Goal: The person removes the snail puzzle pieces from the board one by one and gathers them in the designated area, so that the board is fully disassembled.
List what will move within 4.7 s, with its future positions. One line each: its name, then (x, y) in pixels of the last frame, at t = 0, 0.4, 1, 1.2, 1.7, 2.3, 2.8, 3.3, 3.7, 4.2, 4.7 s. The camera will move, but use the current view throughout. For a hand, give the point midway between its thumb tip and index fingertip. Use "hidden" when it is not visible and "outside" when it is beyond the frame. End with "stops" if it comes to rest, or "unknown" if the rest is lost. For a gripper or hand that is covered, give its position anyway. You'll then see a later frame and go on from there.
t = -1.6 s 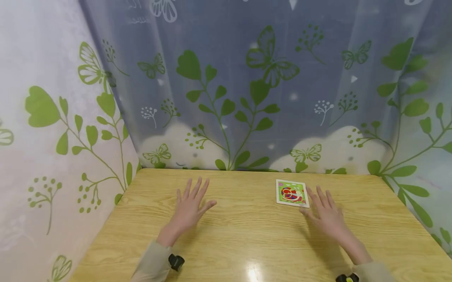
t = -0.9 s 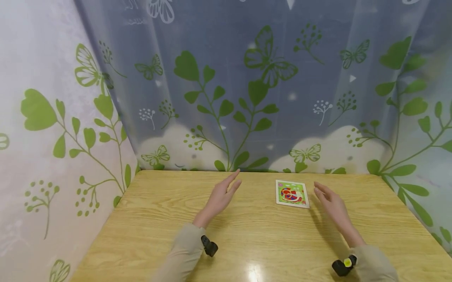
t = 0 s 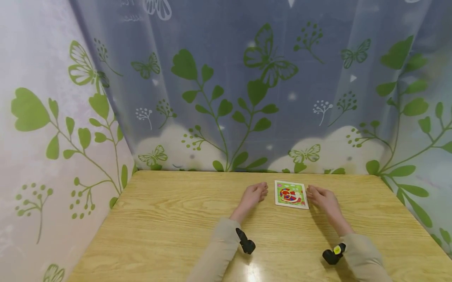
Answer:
square snail puzzle board: (291, 195) (291, 196) (289, 198) (288, 199) (285, 201) (282, 203) (278, 206) (274, 207) (271, 209) (267, 211) (264, 212)
green puzzle piece with pink flower: (282, 186) (282, 187) (280, 189) (279, 190) (276, 192) (272, 194) (268, 196) (264, 198) (262, 199) (258, 201) (254, 203)
green puzzle piece with red edge: (290, 188) (289, 188) (288, 191) (287, 192) (285, 194) (281, 196) (277, 198) (274, 199) (270, 201) (267, 203) (263, 204)
green corner puzzle piece: (298, 189) (298, 189) (297, 191) (296, 192) (293, 195) (290, 197) (286, 198) (283, 201) (279, 202) (275, 203) (271, 205)
left hand: (263, 181) (269, 185) (267, 187) (266, 188) (264, 190) (260, 192) (256, 194) (252, 196) (249, 198) (246, 200) (242, 203)
right hand: (306, 184) (306, 186) (303, 187) (303, 188) (301, 191) (296, 194) (293, 195) (290, 196) (286, 198) (283, 199) (279, 200)

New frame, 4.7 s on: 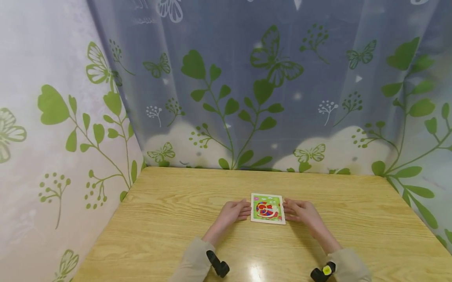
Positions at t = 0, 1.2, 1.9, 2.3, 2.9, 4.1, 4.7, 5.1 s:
square snail puzzle board: (268, 209) (261, 214) (259, 218) (258, 220) stops
green puzzle piece with pink flower: (258, 200) (252, 205) (249, 209) stops
green puzzle piece with red edge: (267, 201) (260, 206) (258, 210) (257, 212) stops
green corner puzzle piece: (275, 202) (269, 206) (267, 211) (267, 212) stops
left hand: (247, 199) (240, 205) (237, 209) (236, 211) (237, 213) (249, 210) (259, 227) (259, 231)
right hand: (283, 198) (278, 203) (276, 207) (276, 209) (277, 211) (275, 195) (265, 190) (255, 194)

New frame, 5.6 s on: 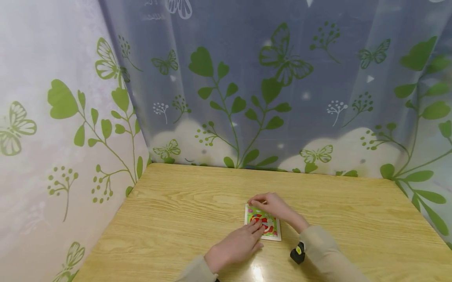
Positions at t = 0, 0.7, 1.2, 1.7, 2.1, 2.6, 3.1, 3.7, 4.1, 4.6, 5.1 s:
green puzzle piece with pink flower: (252, 211) (252, 211) (252, 211) (252, 211) (252, 211) (252, 209) (254, 208) (261, 203) (273, 202) (290, 203) (304, 203)
right hand: (248, 199) (247, 201) (247, 202) (249, 202) (251, 205) (249, 203) (250, 204) (259, 196) (271, 195) (286, 194) (298, 194)

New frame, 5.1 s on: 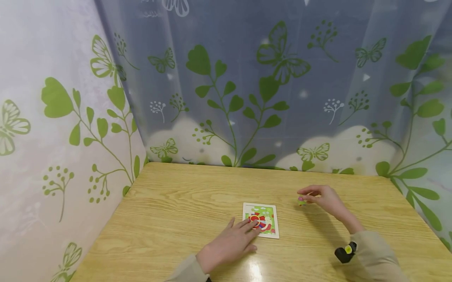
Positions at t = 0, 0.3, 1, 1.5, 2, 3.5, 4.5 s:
green puzzle piece with pink flower: (302, 201) (301, 207) (299, 209) stops
right hand: (296, 192) (295, 197) (291, 202) (291, 203) (290, 191) (254, 203) (256, 207)

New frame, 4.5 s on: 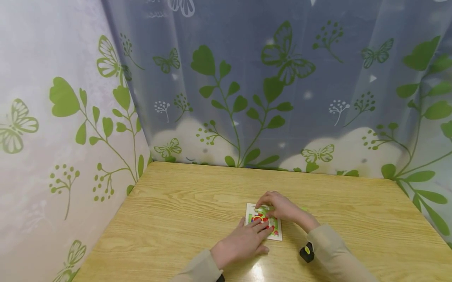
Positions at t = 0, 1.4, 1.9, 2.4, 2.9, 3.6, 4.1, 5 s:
green puzzle piece with red edge: (263, 211) (262, 208) (273, 206) (292, 206) (309, 207) (326, 211) (326, 213) (323, 213)
right hand: (259, 208) (260, 200) (271, 197) (288, 197) (304, 197) (319, 202) (320, 205) (318, 207)

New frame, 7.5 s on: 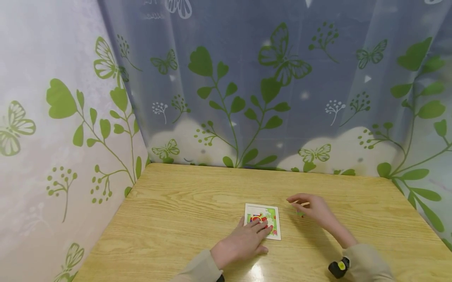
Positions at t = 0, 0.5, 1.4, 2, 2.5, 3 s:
right hand: (286, 199) (270, 200) (265, 211) (266, 209) (266, 206) (267, 205)

